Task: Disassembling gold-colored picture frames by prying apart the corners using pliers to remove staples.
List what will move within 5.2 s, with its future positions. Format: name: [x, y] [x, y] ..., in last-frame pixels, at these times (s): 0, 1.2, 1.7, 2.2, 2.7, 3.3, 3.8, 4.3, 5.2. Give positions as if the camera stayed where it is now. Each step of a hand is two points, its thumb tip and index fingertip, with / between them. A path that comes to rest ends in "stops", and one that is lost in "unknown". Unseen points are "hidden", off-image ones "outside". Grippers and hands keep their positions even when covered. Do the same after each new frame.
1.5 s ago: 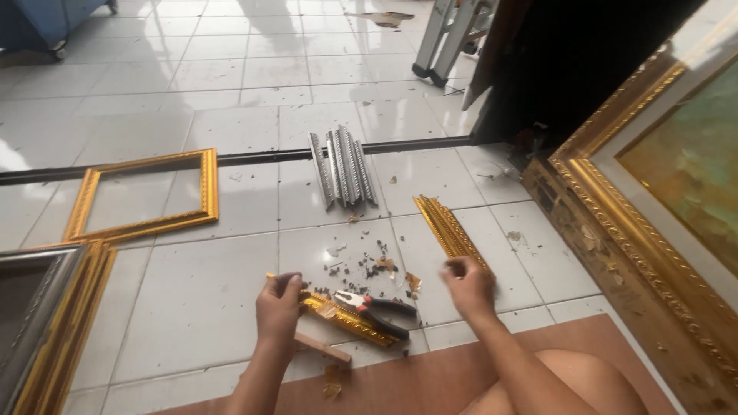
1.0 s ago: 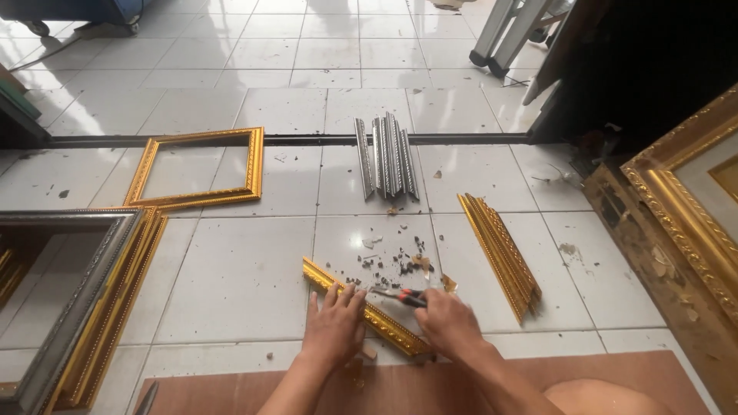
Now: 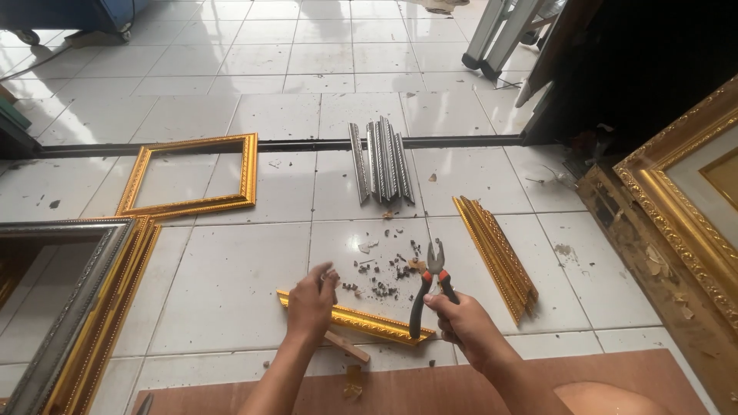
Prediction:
pliers with black and red handles: [434, 284] [410, 284] [411, 283] [407, 288] [407, 288] [417, 279] [415, 279] [415, 286] [412, 288]
single gold molding strip: [357, 319] [366, 272] [374, 275] [371, 283] [339, 310] [366, 292] [361, 301] [365, 299] [295, 278]
left hand: [334, 273]/[331, 264] [364, 294]/[359, 265] [373, 298]/[364, 268] [377, 300]/[368, 269] [344, 268]/[353, 274] [381, 292]/[373, 271] [376, 286]/[383, 272] [382, 292]/[382, 273] [293, 268]/[291, 265]
right hand: [426, 296]/[448, 305] [410, 292]/[402, 302] [409, 291]/[401, 302] [417, 292]/[399, 291] [394, 313]/[410, 314] [415, 302]/[404, 277] [416, 306]/[402, 287] [412, 305]/[404, 291] [396, 319]/[427, 311]

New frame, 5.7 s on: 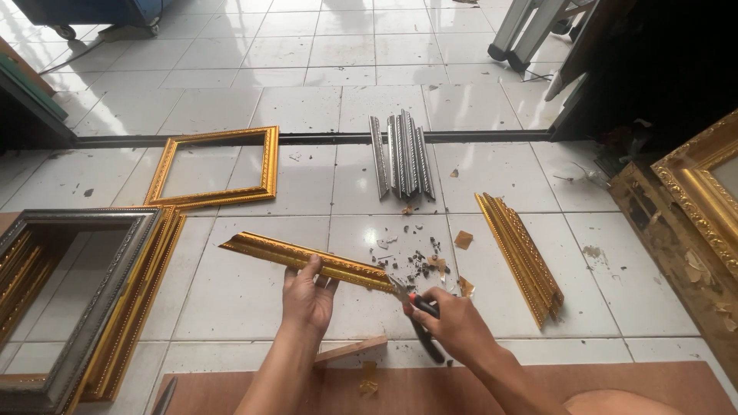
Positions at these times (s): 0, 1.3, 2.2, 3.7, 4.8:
single gold molding strip: [311, 262] [516, 177] [535, 223] [587, 238] hidden
left hand: [316, 258]/[302, 247] [335, 247]/[343, 287] [338, 255]/[364, 267] [320, 254]/[376, 242] [205, 249]/[225, 237]
right hand: [411, 313]/[420, 308] [530, 220]/[540, 232] [509, 256]/[527, 227] [379, 312]/[357, 270] [247, 192]/[236, 185]

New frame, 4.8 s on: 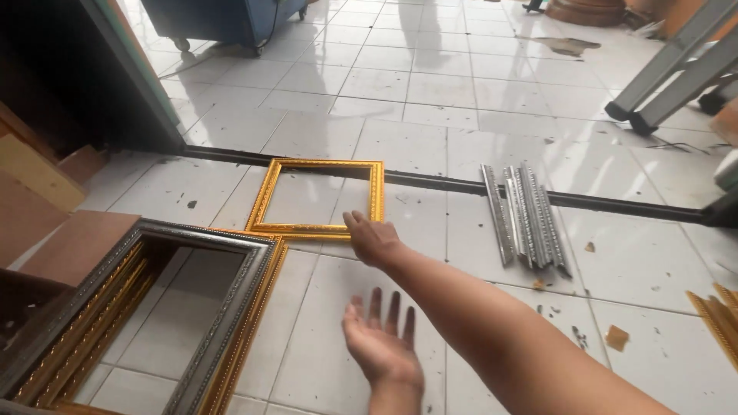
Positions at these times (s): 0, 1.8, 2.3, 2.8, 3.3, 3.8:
small gold picture frame: [319, 199] hidden [371, 277] [298, 259] [259, 297] [285, 288]
bundle of gold molding strips: [720, 323] outside outside [532, 262] [387, 193] [385, 193]
right hand: [361, 235]/[348, 224] [723, 393]/outside outside [515, 273]/[529, 253] [375, 202]/[407, 187] [375, 193]/[389, 202]

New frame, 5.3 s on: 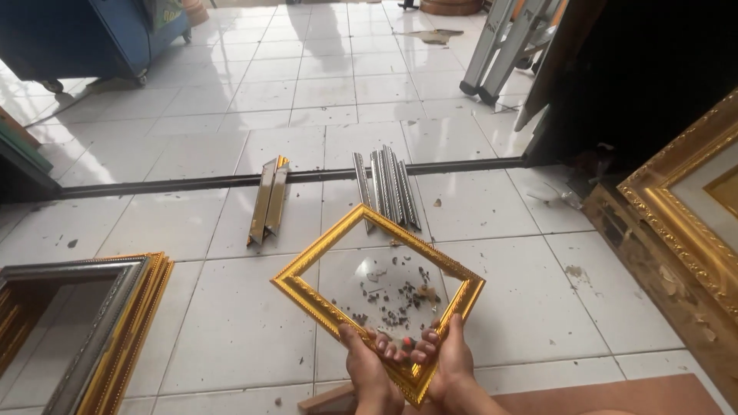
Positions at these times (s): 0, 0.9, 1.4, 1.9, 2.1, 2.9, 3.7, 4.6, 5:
pliers with black and red handles: [408, 344] [408, 344] [408, 344] [408, 344] [408, 344] [408, 344] [408, 344] [415, 357] [430, 359]
small gold picture frame: [378, 294] [374, 278] [372, 287] [373, 272] [374, 283] [367, 283] [372, 296] [331, 293] [329, 302]
left hand: [339, 326]/[372, 336] [330, 315]/[367, 327] [334, 317]/[368, 336] [329, 327]/[371, 330] [330, 321]/[370, 337] [331, 324]/[368, 330] [323, 334]/[362, 327] [296, 335]/[327, 330] [303, 339]/[332, 333]
right hand: [457, 310]/[437, 325] [454, 287]/[432, 314] [451, 301]/[428, 326] [461, 290]/[429, 318] [454, 298]/[429, 324] [447, 291]/[419, 302] [440, 288]/[415, 303] [402, 373]/[411, 347] [426, 363]/[440, 342]

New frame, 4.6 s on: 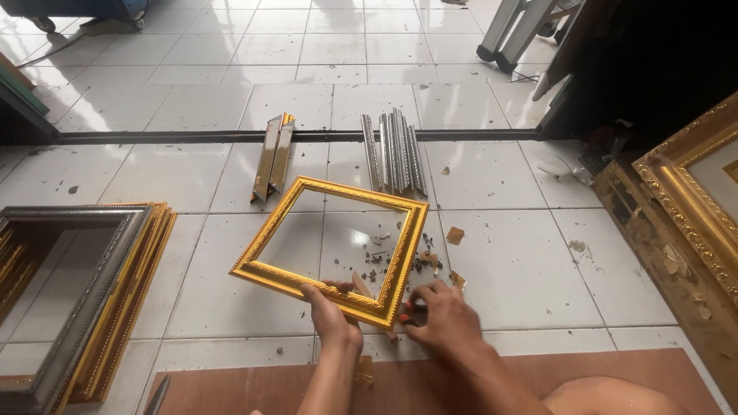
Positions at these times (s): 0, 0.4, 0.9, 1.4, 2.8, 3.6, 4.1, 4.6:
pliers with black and red handles: [416, 314] [431, 315] [437, 333] stops
small gold picture frame: [336, 249] [332, 258] [332, 258] [332, 259] [364, 264] [384, 208] [327, 237] [328, 246]
left hand: [300, 287]/[330, 284] [306, 292]/[334, 288] [345, 266]/[339, 267] [353, 280]/[345, 314] [280, 270]/[310, 294] [316, 251]/[332, 249] [211, 257]/[250, 254] [301, 273]/[281, 283]
right hand: [400, 329]/[411, 306] [425, 321]/[439, 303] [373, 262]/[377, 273] [366, 287]/[386, 299] [434, 256]/[461, 224] [404, 255]/[387, 243] [404, 267]/[401, 255] [387, 284]/[384, 276]

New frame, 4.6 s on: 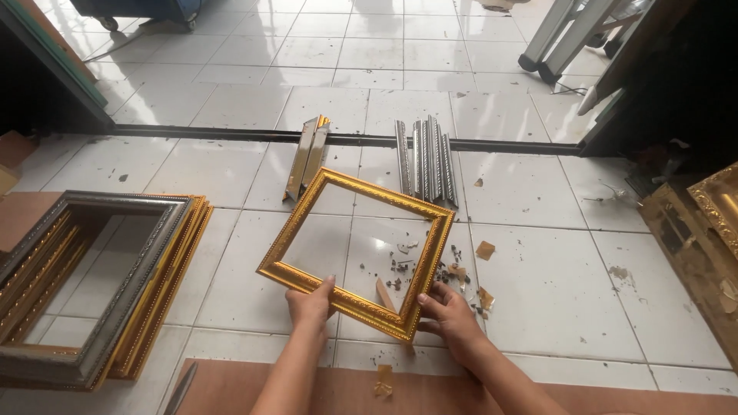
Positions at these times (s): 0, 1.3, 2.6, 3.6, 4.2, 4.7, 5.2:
small gold picture frame: [360, 251] [362, 260] [372, 289] [369, 264] [368, 254] [365, 255] [363, 262]
left hand: [331, 276]/[311, 284] [384, 288]/[372, 315] [398, 317]/[381, 356] [409, 302]/[392, 337] [411, 293]/[399, 324] [410, 298]/[396, 324] [407, 274]/[389, 296]
right hand: [417, 296]/[414, 287] [384, 289]/[405, 309] [429, 309]/[442, 291] [429, 279]/[440, 275] [426, 270]/[446, 266] [421, 280]/[435, 268] [406, 277]/[406, 272]

